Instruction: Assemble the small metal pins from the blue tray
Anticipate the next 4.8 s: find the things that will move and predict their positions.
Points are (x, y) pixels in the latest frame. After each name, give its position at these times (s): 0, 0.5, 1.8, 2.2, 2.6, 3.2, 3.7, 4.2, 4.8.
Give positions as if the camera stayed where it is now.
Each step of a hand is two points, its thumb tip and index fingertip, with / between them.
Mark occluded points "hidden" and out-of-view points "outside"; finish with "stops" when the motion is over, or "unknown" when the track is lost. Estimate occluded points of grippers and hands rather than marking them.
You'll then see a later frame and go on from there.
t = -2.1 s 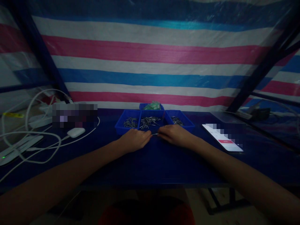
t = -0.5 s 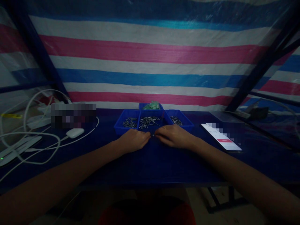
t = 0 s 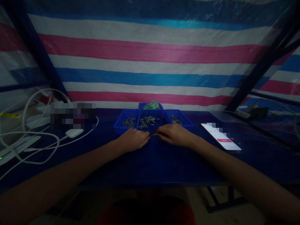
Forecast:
small metal pin: hidden hidden hidden hidden (155, 129) (151, 137) (152, 136) (153, 136) (156, 139)
left hand: (149, 138)/(145, 139) (150, 139)/(145, 138) (149, 139)/(145, 139) (149, 139)/(145, 139) (148, 137)/(145, 136) (149, 138)/(145, 138) (149, 139)/(147, 137) (150, 139)/(147, 138) (153, 142)/(154, 140)
right hand: (160, 136)/(158, 136) (161, 135)/(161, 135) (153, 137)/(151, 129) (153, 135)/(153, 129) (161, 132)/(158, 134) (158, 139)/(154, 139) (158, 136)/(159, 137) (158, 138)/(159, 139) (157, 141)/(159, 141)

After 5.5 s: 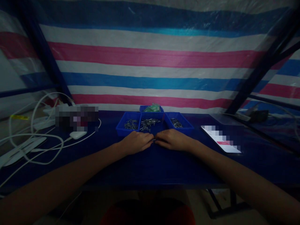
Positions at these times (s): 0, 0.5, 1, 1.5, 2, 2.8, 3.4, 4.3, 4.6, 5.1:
right hand: (158, 143)/(159, 143) (160, 138)/(160, 139) (158, 142)/(159, 143) (157, 143)/(159, 143) (159, 142)/(159, 142) (159, 141)/(159, 142) (158, 140)/(157, 139) (160, 139)/(161, 139) (159, 140)/(160, 140) (159, 137)/(161, 139)

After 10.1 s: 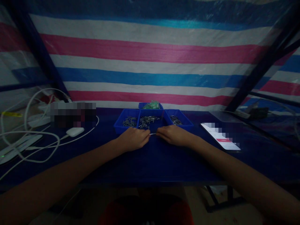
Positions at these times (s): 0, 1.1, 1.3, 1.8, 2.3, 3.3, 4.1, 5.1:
small metal pin: (153, 134) (154, 136) (153, 135) (153, 133) (158, 122) hidden hidden hidden
right hand: (158, 136)/(160, 138) (160, 136)/(161, 137) (159, 136)/(160, 137) (158, 134)/(160, 136) (164, 125)/(164, 127) (153, 139)/(147, 131) (152, 138)/(148, 132) (158, 140)/(154, 139)

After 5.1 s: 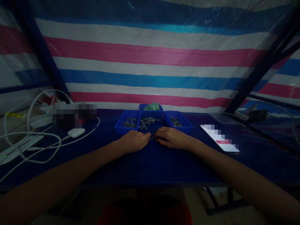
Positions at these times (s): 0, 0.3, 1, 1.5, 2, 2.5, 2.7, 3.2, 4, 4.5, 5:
left hand: (149, 140)/(147, 139) (150, 140)/(147, 138) (148, 142)/(148, 141) (152, 142)/(153, 140) (151, 141)/(154, 140) (151, 143)/(152, 143) (150, 141)/(148, 140) stops

